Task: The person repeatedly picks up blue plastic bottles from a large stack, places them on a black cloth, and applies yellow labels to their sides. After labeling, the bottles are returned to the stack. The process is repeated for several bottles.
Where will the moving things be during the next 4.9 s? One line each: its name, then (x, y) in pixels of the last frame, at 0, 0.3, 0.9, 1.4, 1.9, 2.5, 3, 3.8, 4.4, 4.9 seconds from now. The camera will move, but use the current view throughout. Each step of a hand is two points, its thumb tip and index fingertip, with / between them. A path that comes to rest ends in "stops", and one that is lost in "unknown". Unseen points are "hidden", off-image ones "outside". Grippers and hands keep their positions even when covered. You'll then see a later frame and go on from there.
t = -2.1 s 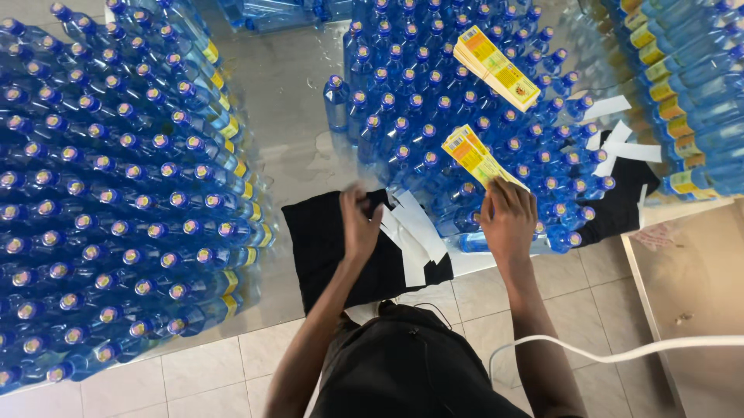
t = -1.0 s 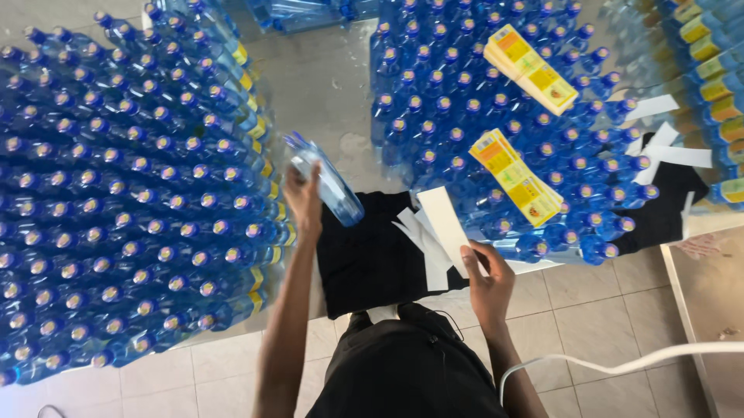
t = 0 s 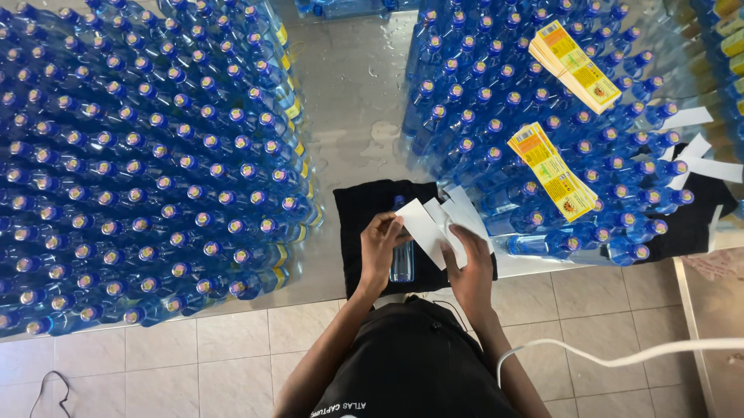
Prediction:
yellow adhesive label: (424, 232) (429, 229) (430, 230) (427, 239) (433, 235) (455, 212) (429, 230) (430, 241) (428, 247) (415, 246)
left hand: (400, 219)/(402, 217) (416, 227)/(418, 228) (415, 224)/(418, 224) (424, 226)/(424, 224) (431, 227)/(429, 221) (422, 233)/(413, 220) (421, 237)/(418, 227) (428, 237)/(428, 232) (418, 238)/(417, 234) (409, 229)/(403, 213)
right hand: (442, 245)/(449, 228) (419, 236)/(429, 215) (433, 233)/(438, 216) (431, 234)/(431, 219) (437, 235)/(438, 222) (498, 219)/(521, 212) (421, 244)/(426, 222) (425, 244)/(428, 229) (458, 234)/(451, 238) (457, 235)/(453, 227)

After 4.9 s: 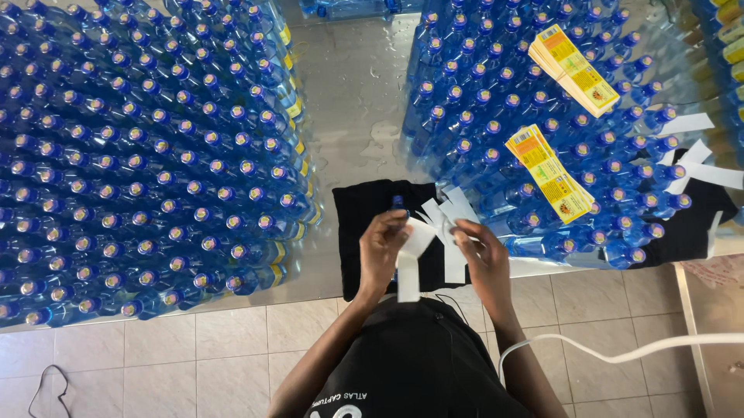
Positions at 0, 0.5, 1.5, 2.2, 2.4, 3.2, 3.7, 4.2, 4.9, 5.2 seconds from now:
yellow adhesive label: (413, 246) (433, 243) (565, 298) (400, 232) (383, 233) (399, 264) (399, 264) (400, 264) (383, 260) (372, 254)
white backing paper strip: (408, 276) (422, 248) (449, 228) (464, 232) hidden hidden hidden hidden hidden hidden
left hand: (407, 229)/(402, 213) (393, 246)/(408, 237) (435, 193)/(436, 194) (389, 244)/(386, 231) (372, 243)/(369, 232) (393, 262)/(388, 272) (394, 262)/(388, 272) (396, 262)/(389, 269) (388, 260)/(381, 264) (368, 263)/(339, 251)
right hand: (454, 235)/(452, 228) (454, 239)/(447, 240) (599, 315)/(593, 311) (409, 256)/(396, 242) (421, 260)/(410, 264) (415, 266)/(416, 271) (415, 266)/(417, 270) (412, 266)/(415, 269) (387, 252)/(391, 247) (379, 256)/(382, 238)

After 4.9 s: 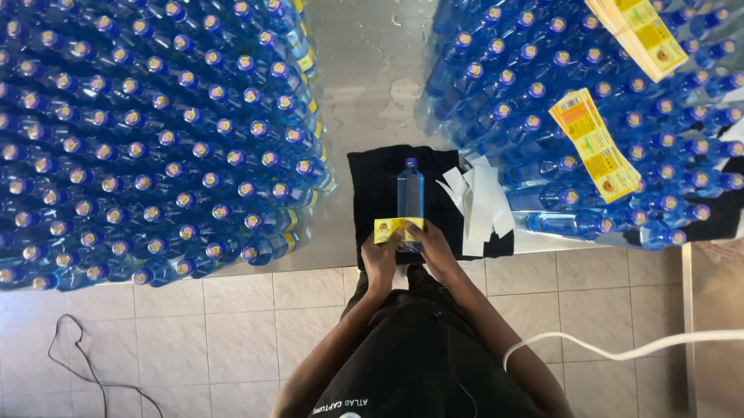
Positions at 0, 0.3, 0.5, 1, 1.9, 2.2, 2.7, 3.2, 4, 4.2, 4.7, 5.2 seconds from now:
blue plastic bottle: (409, 206) (409, 198) (430, 191) (426, 237) (304, 225) stops
blue plastic bottle: (448, 66) (448, 66) (448, 66) (448, 66) (448, 66) (448, 66) (448, 66) (445, 63) (420, 210) (427, 211) stops
yellow adhesive label: (399, 229) (389, 223) (389, 210) (399, 239) hidden hidden hidden hidden hidden hidden hidden hidden
yellow adhesive label: hidden hidden hidden hidden hidden hidden (594, 138) (588, 137) (460, 203) (455, 203) (443, 203) (461, 201)
left hand: (405, 230)/(396, 233) (384, 233)/(354, 219) (394, 247)/(382, 224) (411, 248)/(391, 220) (332, 250)/(309, 237) (337, 240)/(322, 234) (433, 145)/(424, 119) (440, 79)/(439, 32) (428, 194)/(403, 179) (429, 196)/(402, 176) (424, 192)/(424, 189) (457, 198)/(455, 198)
right hand: (404, 221)/(407, 215) (397, 226)/(400, 207) (400, 225)/(404, 191) (393, 264)/(408, 207) (308, 235)/(309, 208) (406, 220)/(408, 204) (589, 166)/(594, 160) (600, 160)/(608, 160) (473, 219)/(474, 210) (468, 218)/(473, 205) (448, 218)/(463, 196) (456, 210)/(463, 189)

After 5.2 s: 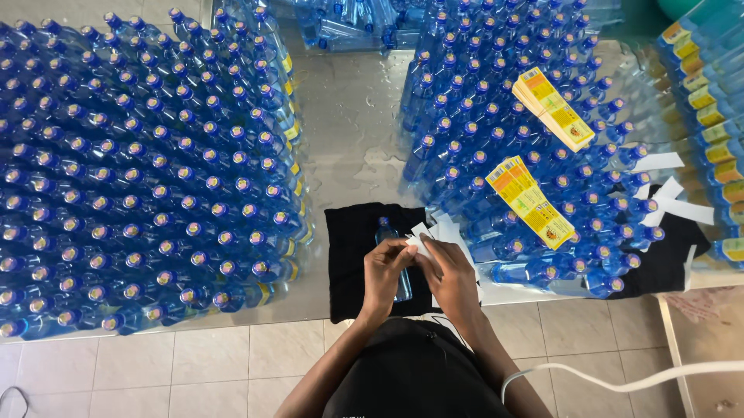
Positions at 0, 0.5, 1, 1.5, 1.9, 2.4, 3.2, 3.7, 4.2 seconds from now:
yellow adhesive label: (420, 248) (436, 240) (424, 262) (428, 264) (436, 266) (435, 268) (437, 254) (424, 268) (421, 269)
left hand: (415, 245)/(415, 245) (418, 245)/(422, 242) (418, 241)/(416, 235) (430, 252)/(432, 242) (427, 251)/(430, 246) (422, 250)/(427, 245) (388, 251)/(394, 245) (421, 253)/(423, 251) (414, 253)/(417, 248)
right hand: (416, 256)/(421, 237) (431, 253)/(434, 231) (442, 249)/(437, 247) (436, 250)/(432, 248) (435, 254)/(431, 252) (435, 258)/(431, 254) (448, 244)/(444, 238) (435, 247)/(429, 245) (445, 240)/(437, 247)

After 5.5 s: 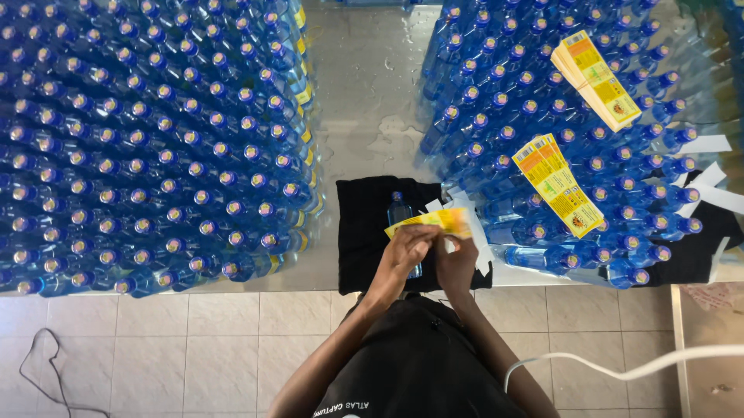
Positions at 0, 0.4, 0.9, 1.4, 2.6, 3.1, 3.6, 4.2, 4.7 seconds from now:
blue plastic bottle: (403, 235) (403, 235) (403, 235) (403, 235) (403, 235) (400, 231) (401, 218) (393, 228) (340, 65)
yellow adhesive label: (430, 225) (422, 241) (408, 259) (406, 261) (397, 260) (393, 256) (383, 246) (379, 244) (343, 88)
left hand: (427, 242)/(430, 232) (404, 249)/(411, 252) (397, 265)/(393, 268) (395, 265)/(392, 268) (394, 265)/(387, 263) (391, 261)/(386, 262) (386, 272)/(370, 249) (397, 257)/(381, 226) (380, 289)/(357, 257)
right hand: (435, 231)/(443, 219) (436, 241)/(440, 238) (426, 253)/(429, 254) (424, 255)/(429, 256) (424, 261)/(440, 244) (394, 254)/(406, 243) (388, 249)/(404, 223) (383, 261)/(394, 229) (343, 96)/(358, 74)

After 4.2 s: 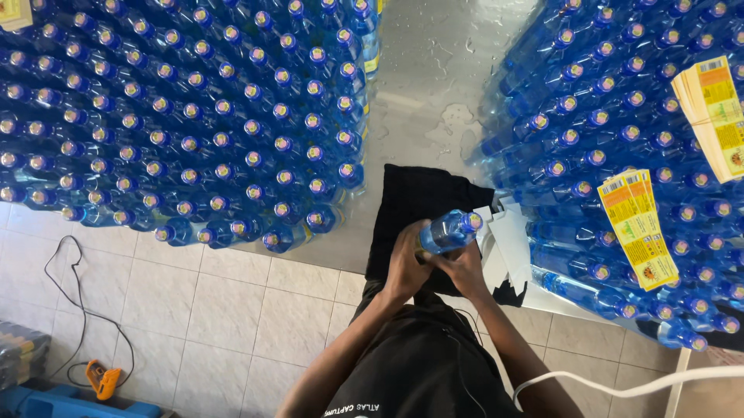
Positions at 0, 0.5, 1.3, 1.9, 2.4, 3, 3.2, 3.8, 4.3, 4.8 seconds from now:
blue plastic bottle: (448, 232) (421, 36) outside stops
blue plastic bottle: hidden hidden hidden (473, 80) (464, 247) (455, 247) (466, 257) stops
yellow adhesive label: (422, 242) (415, 60) outside stops
yellow adhesive label: hidden hidden hidden hidden (648, 234) (639, 209) (577, 240) (510, 249) (503, 262) (492, 272)
left hand: (432, 254)/(424, 220) (409, 283)/(390, 245) (400, 279)/(405, 265) (420, 260)/(424, 247) (481, 248)/(454, 211) (473, 242)/(444, 210) (489, 238)/(489, 215) (489, 245)/(488, 238) (494, 247)/(492, 245) (488, 237)/(494, 234)
right hand: (419, 257)/(437, 226) (410, 69)/(433, 47) (437, 39)/(446, 13) (494, 49)/(496, 30) (476, 204)/(478, 192) (631, 231)/(633, 224) (589, 247)/(592, 239) (493, 258)/(511, 238) (491, 265)/(505, 241) (518, 255)/(520, 237)

